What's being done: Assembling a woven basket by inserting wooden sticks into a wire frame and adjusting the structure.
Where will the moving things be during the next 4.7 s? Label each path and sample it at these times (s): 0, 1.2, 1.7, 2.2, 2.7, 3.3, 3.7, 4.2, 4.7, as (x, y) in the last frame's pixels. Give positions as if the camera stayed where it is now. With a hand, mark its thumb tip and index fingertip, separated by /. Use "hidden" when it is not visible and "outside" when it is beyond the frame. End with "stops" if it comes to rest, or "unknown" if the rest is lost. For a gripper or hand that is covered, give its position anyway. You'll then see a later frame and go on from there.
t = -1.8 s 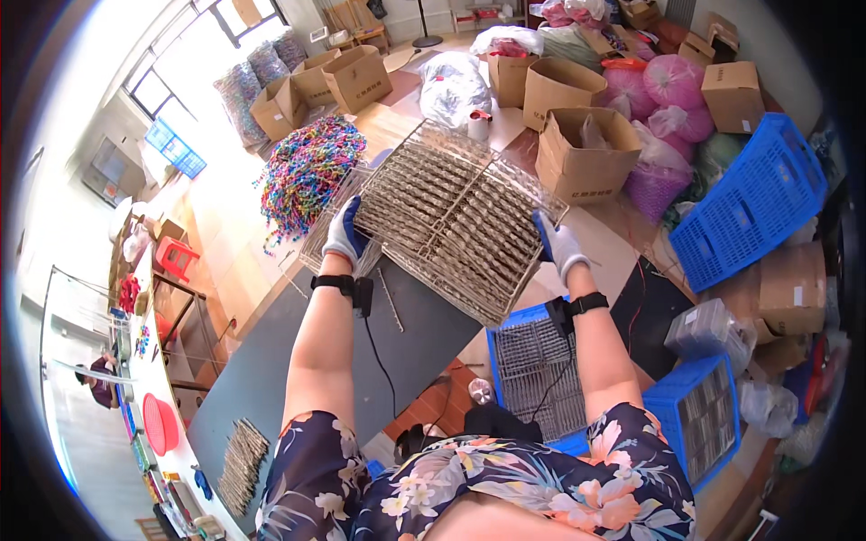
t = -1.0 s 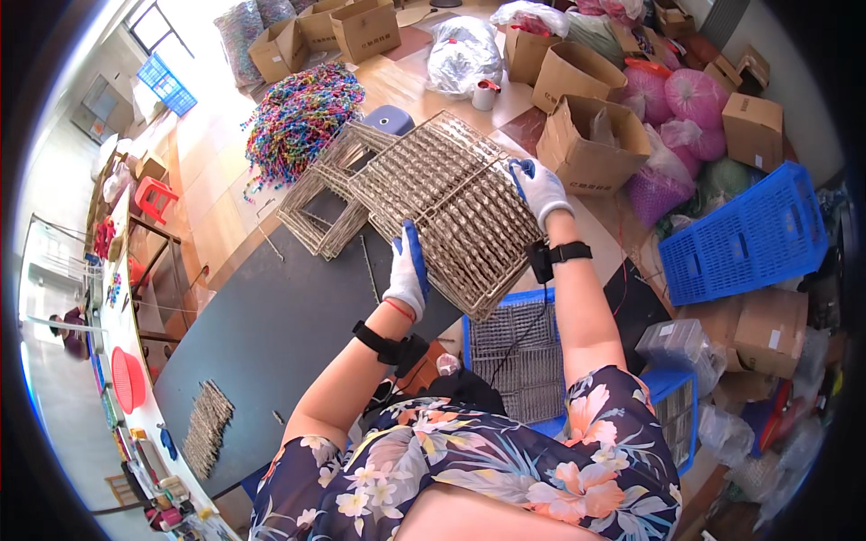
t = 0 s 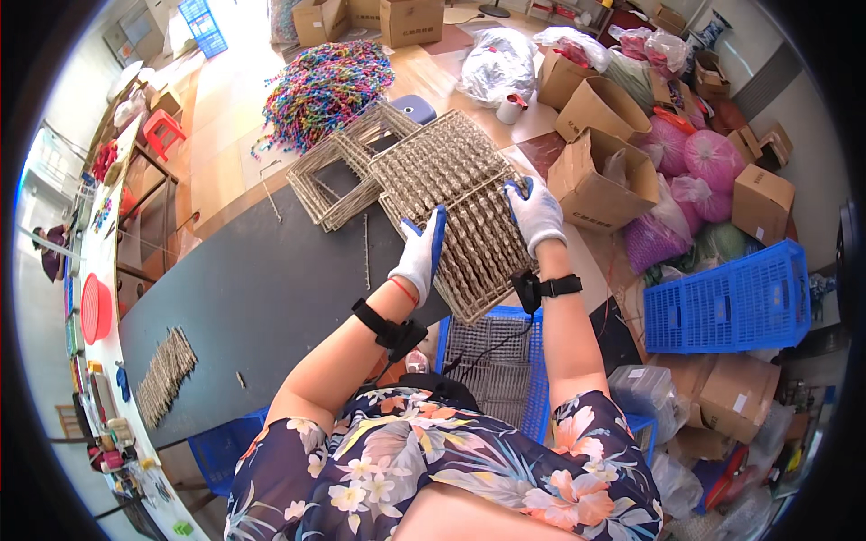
bunch of tan rectangular stick frames: (457, 206) (452, 196) (306, 282) (293, 331) (294, 329) (289, 334) (280, 334) stops
left hand: (443, 209)/(408, 222) (417, 214)/(404, 226) (332, 306)/(354, 305) (268, 355)/(238, 328) (265, 348)/(262, 332) (248, 352)/(252, 350) (236, 357)/(238, 357) (236, 365)/(237, 363) (229, 355)/(233, 355)
right hand: (508, 185)/(524, 179) (494, 172)/(514, 157) (325, 296)/(320, 269) (308, 335)/(293, 311) (313, 320)/(308, 297) (301, 324)/(295, 300) (303, 327)/(299, 305) (287, 319)/(279, 296) (286, 320)/(279, 299)

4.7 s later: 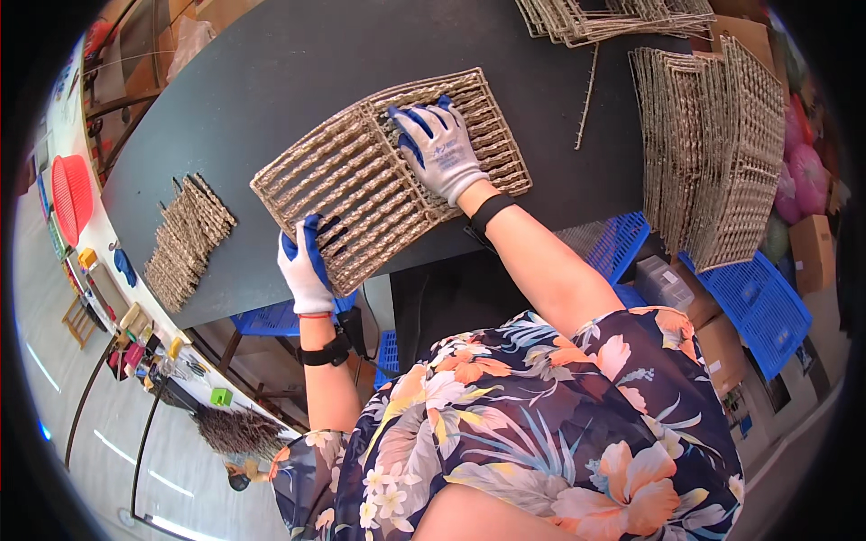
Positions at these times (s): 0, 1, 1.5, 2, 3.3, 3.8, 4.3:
bunch of tan rectangular stick frames: (395, 173) (397, 170) (393, 177) (394, 173) (381, 155) (360, 157) (350, 154)
left hand: (305, 219)/(307, 213) (307, 227)/(309, 219) (313, 250)/(310, 235) (310, 231)/(313, 223) (403, 242)/(399, 211) (378, 199)/(371, 173) (373, 165)/(363, 140)
right hand: (404, 148)/(396, 114) (400, 141)/(387, 114) (417, 149)/(391, 119) (430, 160)/(421, 123) (388, 128)/(370, 146) (380, 155)/(378, 123) (389, 163)/(371, 126)

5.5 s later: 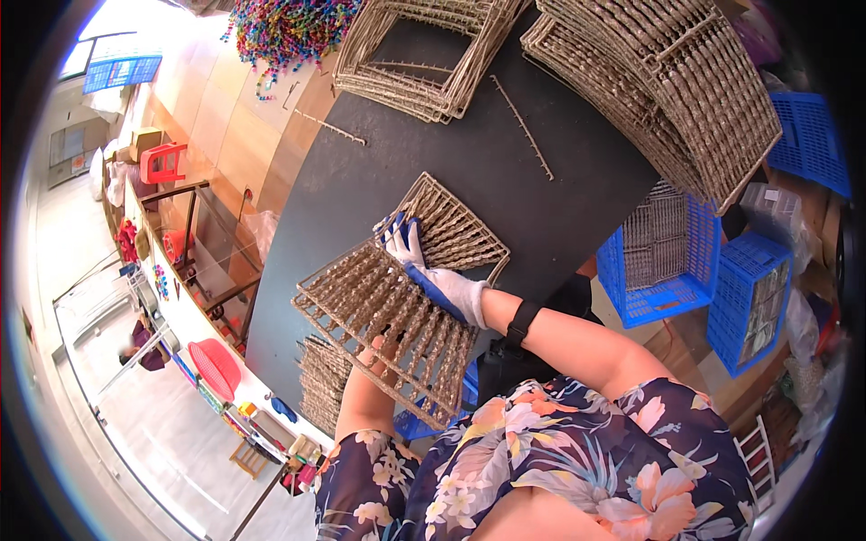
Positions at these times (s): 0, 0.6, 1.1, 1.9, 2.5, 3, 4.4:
bunch of tan rectangular stick frames: (402, 277) (573, 180) (621, 257) (631, 258) (578, 266) (451, 280) (442, 273)
bunch of twisted tan sticks: hidden (440, 225) (441, 216) (404, 228) (337, 331) stops
bunch of twisted tan sticks: hidden (612, 163) (664, 246) (682, 232) (635, 200) (488, 214) (473, 236)
left hand: (418, 230)/(404, 214) (452, 264)/(409, 211) (461, 253)/(413, 199) (445, 241)/(389, 219) (356, 307)/(319, 335) (410, 325)/(426, 320) (391, 322)/(405, 317)
right hand: (415, 271)/(396, 283) (554, 158)/(538, 183) (605, 234)/(581, 253) (611, 239)/(598, 256) (551, 245)/(535, 271) (440, 270)/(427, 289) (504, 219)/(517, 196)

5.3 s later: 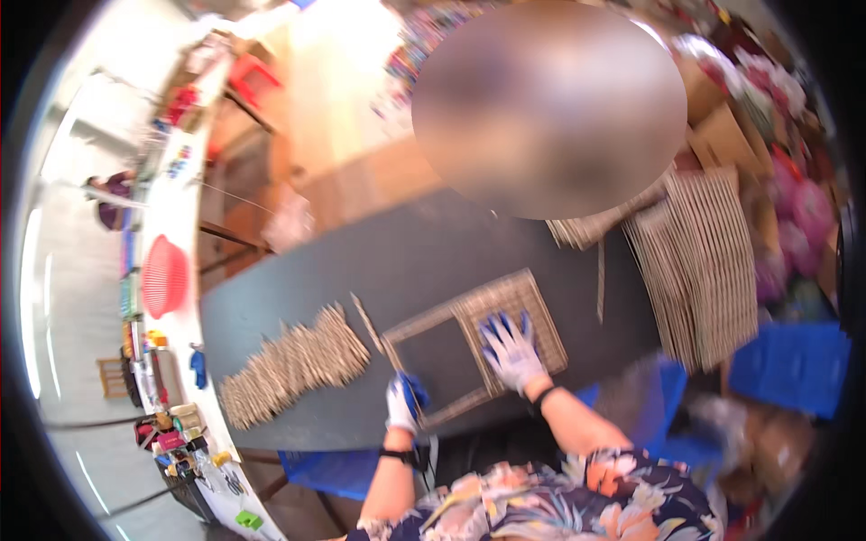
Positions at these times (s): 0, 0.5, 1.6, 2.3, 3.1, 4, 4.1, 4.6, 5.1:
bunch of tan rectangular stick frames: (471, 345) (475, 345) (478, 359) (474, 360) (472, 359) (477, 358) (472, 361) (467, 358) (470, 365)
left hand: (397, 369)/(410, 382) (434, 393)/(442, 396) (431, 418)/(444, 419) (406, 394)/(422, 403) (403, 402)/(421, 409) (463, 425)/(455, 410) (444, 419)/(445, 410) (388, 391)/(366, 394) (456, 313)/(436, 315)
right hand: (487, 350)/(487, 323) (486, 349)/(482, 325) (493, 338)/(495, 309) (477, 336)/(468, 308) (482, 334)/(473, 314) (476, 338)/(468, 318) (475, 337)/(467, 317) (470, 336)/(461, 315) (469, 342)/(462, 323)

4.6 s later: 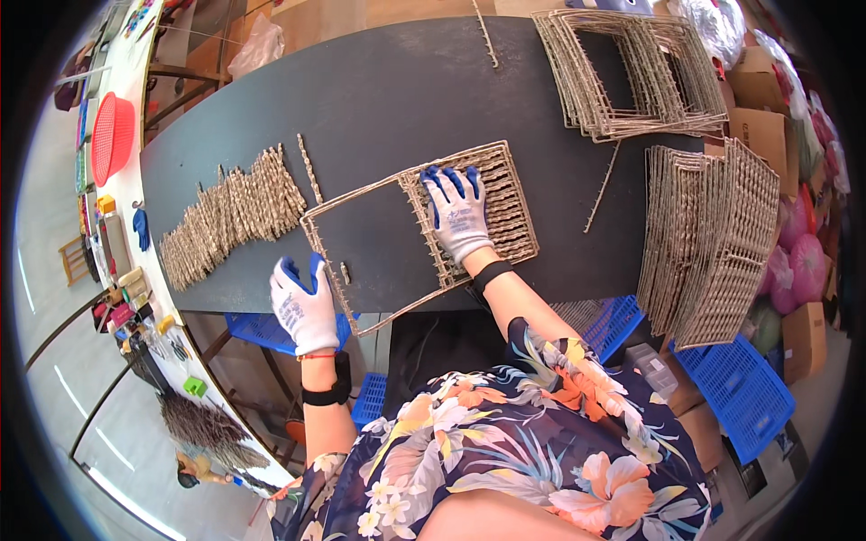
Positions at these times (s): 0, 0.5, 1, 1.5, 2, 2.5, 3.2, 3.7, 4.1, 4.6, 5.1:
bunch of tan rectangular stick frames: (422, 230) (424, 238) (417, 229) (418, 234) (420, 234) (419, 230) (419, 224) (418, 220) stops
left hand: (322, 259)/(297, 259) (420, 173)/(397, 169) (418, 174)/(401, 179) (414, 169)/(402, 175) (417, 173)/(395, 166) (420, 178)/(402, 164) (427, 163)/(402, 154) (425, 160)/(403, 155) (425, 158)/(405, 153) (426, 156)/(403, 141) (266, 86)/(277, 63)
right hand: (431, 203)/(427, 176) (429, 210)/(425, 186) (425, 208)/(422, 185) (424, 206)/(420, 182) (428, 200)/(425, 175) (441, 196)/(442, 174) (441, 194)/(446, 175) (419, 210)/(439, 207) (415, 210)/(439, 197) (409, 202)/(423, 192) (426, 196)/(413, 194)

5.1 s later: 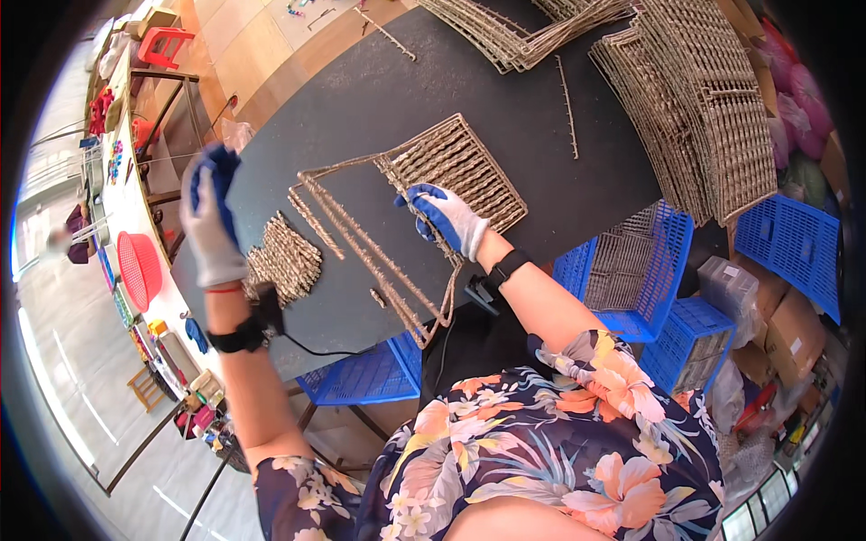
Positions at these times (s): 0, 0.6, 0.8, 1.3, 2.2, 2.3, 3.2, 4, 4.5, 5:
bunch of tan rectangular stick frames: (410, 219) (408, 215) (411, 214) (419, 216) (452, 184) (456, 184) (448, 165) (507, 141) (501, 149) (525, 217)
bunch of twisted tan sticks: (457, 180) (457, 178) (455, 172) (452, 175) (460, 155) (459, 153) (453, 147) (444, 230) (445, 224) (443, 234)
left hand: (226, 167)/(228, 148) (454, 235)/(450, 198) (440, 207)/(440, 170) (435, 197)/(438, 167) (448, 192)/(455, 146) (445, 191)/(454, 147) (437, 185)/(454, 150) (470, 277)/(438, 217) (477, 264)/(440, 209) (474, 273)/(458, 215)
right hand: (409, 197)/(399, 202) (411, 191)/(394, 200) (421, 196)/(401, 201) (432, 195)/(415, 204) (463, 173)/(438, 178) (461, 184)/(440, 180) (462, 160)/(440, 161) (485, 123)/(476, 149) (484, 133)/(472, 158) (507, 210)/(493, 226)

